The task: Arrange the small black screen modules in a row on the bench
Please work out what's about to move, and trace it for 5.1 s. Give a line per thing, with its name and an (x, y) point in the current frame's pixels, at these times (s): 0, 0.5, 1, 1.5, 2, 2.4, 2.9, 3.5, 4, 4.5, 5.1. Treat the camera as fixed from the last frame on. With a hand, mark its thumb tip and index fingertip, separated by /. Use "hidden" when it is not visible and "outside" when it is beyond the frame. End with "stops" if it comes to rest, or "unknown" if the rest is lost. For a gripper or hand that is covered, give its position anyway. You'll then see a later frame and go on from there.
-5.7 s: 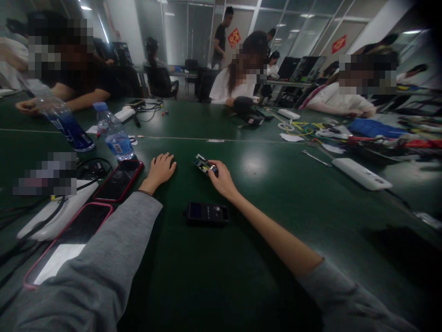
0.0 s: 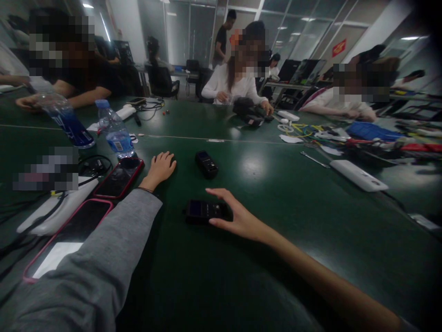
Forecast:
black module case: (208, 212) (245, 185) (225, 159) (227, 158) (227, 158) (224, 159) (222, 161) (222, 159) (222, 159) (221, 162) (216, 162)
right hand: (212, 218)/(206, 191) (248, 194)/(246, 174) (225, 166)/(230, 151) (214, 176)/(211, 166) (209, 178)/(205, 165) (225, 167)/(222, 158) (220, 169)/(217, 163) (213, 175)/(210, 172) (213, 174)/(210, 160) (216, 173)/(219, 156) (213, 173)/(216, 156)

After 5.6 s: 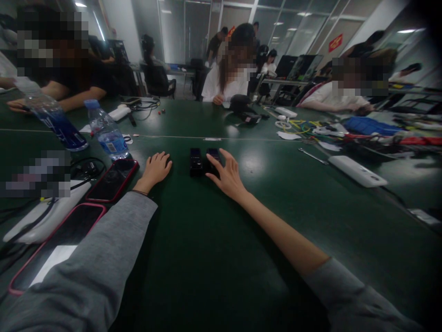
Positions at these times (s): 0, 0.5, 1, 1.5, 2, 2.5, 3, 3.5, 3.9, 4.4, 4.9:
right hand: (207, 175)/(206, 157) (205, 178)/(201, 167) (205, 177)/(204, 162) (212, 172)/(211, 157) stops

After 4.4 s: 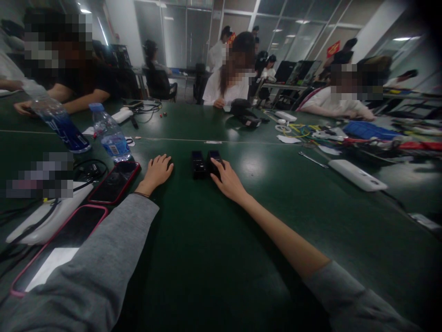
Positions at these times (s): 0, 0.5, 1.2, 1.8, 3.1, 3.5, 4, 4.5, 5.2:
left hand: (172, 164)/(171, 157) (172, 164)/(170, 157) (172, 164)/(171, 158) (172, 164)/(171, 157) (171, 157)/(165, 140) (173, 163)/(173, 156) stops

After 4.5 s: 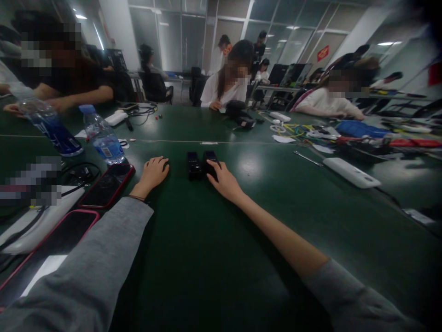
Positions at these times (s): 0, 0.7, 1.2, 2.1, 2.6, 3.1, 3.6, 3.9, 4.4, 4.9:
left hand: (168, 166)/(168, 161) (168, 167)/(168, 161) (168, 166)/(168, 161) (165, 161)/(154, 142) (167, 166)/(167, 160) stops

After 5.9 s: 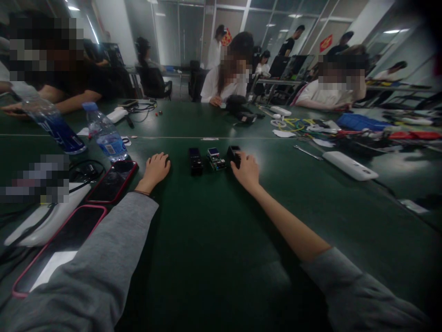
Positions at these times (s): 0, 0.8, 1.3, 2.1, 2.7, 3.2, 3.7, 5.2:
black module case: (195, 161) (195, 161) (195, 160) (209, 156) (205, 161) stops
black module case: (235, 157) (248, 158) (248, 158) (248, 158) (248, 158) (248, 158) (248, 158) (236, 158)
green circuit board with small screen: (216, 160) (224, 156) (226, 156) (226, 156) (226, 156) (226, 156) (225, 157) (222, 159)
right hand: (233, 159)/(238, 153) (224, 162)/(221, 151) (191, 164)/(198, 149) (203, 164)/(210, 147) (221, 161)/(220, 148) (204, 171)/(201, 157) (228, 169)/(223, 156) (236, 166)/(237, 154)

